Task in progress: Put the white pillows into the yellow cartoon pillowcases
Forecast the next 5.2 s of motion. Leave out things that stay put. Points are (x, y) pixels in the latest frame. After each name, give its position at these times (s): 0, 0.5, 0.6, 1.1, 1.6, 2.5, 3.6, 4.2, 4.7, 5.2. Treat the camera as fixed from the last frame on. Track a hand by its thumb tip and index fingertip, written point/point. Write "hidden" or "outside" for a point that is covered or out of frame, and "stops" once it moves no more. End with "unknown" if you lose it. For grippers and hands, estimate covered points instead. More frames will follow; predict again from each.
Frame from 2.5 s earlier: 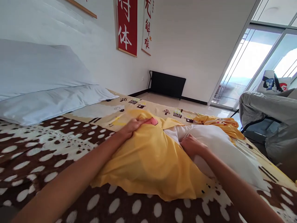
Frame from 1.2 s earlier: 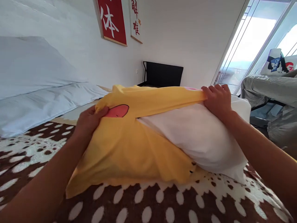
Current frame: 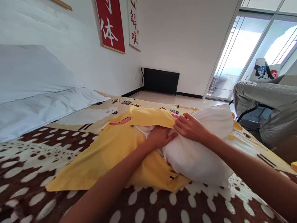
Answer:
yellow cartoon pillowcase: (128, 142) (127, 144) (127, 144) (130, 134) (129, 134) (128, 140) (134, 133) (131, 139) (130, 142) (134, 134)
white pillow: (197, 152) (199, 157) (199, 157) (205, 161) (207, 160) (221, 177) (214, 163) (208, 160) (209, 166) (211, 159)
left hand: (176, 134)/(173, 128) (164, 130)/(163, 134) (165, 134)/(162, 139) (174, 170)/(166, 174) (170, 161)/(163, 168) outside (171, 151)/(170, 153) (179, 137)/(179, 141) (184, 133)/(185, 137) (193, 160)/(195, 158)
right hand: (177, 124)/(179, 128) (178, 133)/(178, 137) (182, 134)/(180, 137) (185, 134)/(181, 135) (195, 120)/(194, 124) (173, 141)/(168, 136) (195, 132)/(191, 125) (207, 125)/(215, 128) (188, 133)/(183, 121) (202, 123)/(199, 121)

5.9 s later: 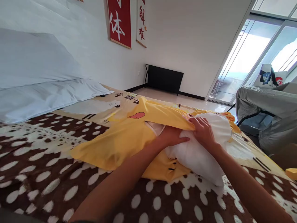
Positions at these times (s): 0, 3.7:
yellow cartoon pillowcase: (135, 136) (174, 115)
white pillow: (197, 149) (170, 137)
left hand: (188, 139)/(187, 122) (156, 114)/(158, 106)
right hand: (196, 125)/(188, 122) (190, 135)/(189, 124)

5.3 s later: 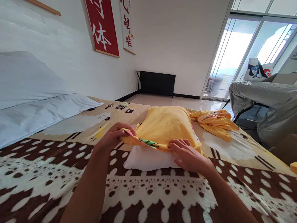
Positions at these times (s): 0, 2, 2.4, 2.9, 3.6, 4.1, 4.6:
yellow cartoon pillowcase: (166, 127) (169, 142) (168, 149) (168, 138) (168, 125) (171, 123) (171, 123)
white pillow: (153, 157) (162, 196) (162, 196) (162, 196) (162, 196) (162, 196) (172, 168)
left hand: (129, 133)/(129, 134) (47, 179)/(76, 159) unknown

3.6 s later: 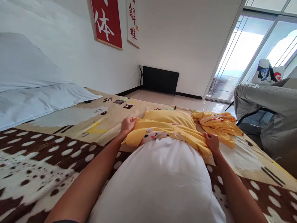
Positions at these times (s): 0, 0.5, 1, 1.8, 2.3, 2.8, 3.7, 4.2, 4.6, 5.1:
white pillow: (160, 180) (160, 180) (169, 183) (173, 135) (173, 125) (171, 131) (176, 185) (174, 195) (171, 193) (166, 157)
left hand: (139, 118)/(136, 122) (134, 124)/(137, 126) (162, 197)/(151, 207) (154, 118)/(156, 114) (139, 98)/(132, 98) unknown
right hand: (203, 132)/(206, 138) (200, 138)/(200, 140) outside/(146, 219) (196, 132)/(189, 124) (219, 138)/(218, 131) (228, 126)/(227, 125) (193, 152)/(188, 158) (187, 158)/(184, 165) (185, 161)/(180, 165) outside/(154, 197)

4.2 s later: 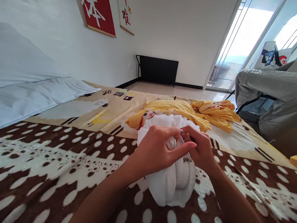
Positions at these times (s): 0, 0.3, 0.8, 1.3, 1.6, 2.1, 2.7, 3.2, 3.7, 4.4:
yellow cartoon pillowcase: (169, 109) (169, 109) (169, 109) (169, 109) (169, 109) (169, 109) (169, 109) (175, 117) (172, 116) (178, 117)
white pillow: (172, 164) (170, 163) (164, 135) (161, 139) (161, 144) (169, 156) (171, 170) (165, 151) (166, 172) (166, 169)
left hand: (195, 146)/(173, 148) (183, 135)/(174, 147) (155, 106)/(145, 121) (151, 105)/(143, 120) (151, 108)/(139, 124) (190, 147)/(182, 166) (185, 131)/(179, 143) (163, 123)/(165, 116) (147, 115)/(150, 111) (156, 119)/(161, 116)
right hand: (183, 136)/(181, 142) (181, 138)/(177, 142) (148, 194)/(155, 164) (144, 204)/(149, 206) (171, 185)/(168, 186) (174, 147)/(161, 133) (174, 147)/(175, 152) (151, 203)/(160, 204) (192, 181)/(186, 191) (169, 140)/(171, 146)

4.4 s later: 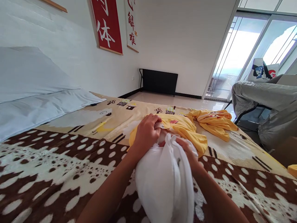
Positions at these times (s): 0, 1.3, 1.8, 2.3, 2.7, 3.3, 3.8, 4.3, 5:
yellow cartoon pillowcase: (175, 125) (174, 128) (172, 126) (170, 124) (170, 122) (166, 126) (175, 117) (178, 122) (179, 112)
white pillow: (165, 173) (167, 169) (185, 154) (175, 156) (163, 147) (170, 158) (172, 145) (183, 150) (179, 137)
left hand: (156, 127)/(160, 124) (170, 129)/(171, 131) (197, 166)/(189, 144) (167, 140)/(170, 139) (164, 129)/(158, 131) (170, 146)/(167, 148) (158, 124)/(159, 123) (160, 131)/(159, 131) (154, 127)/(155, 123)

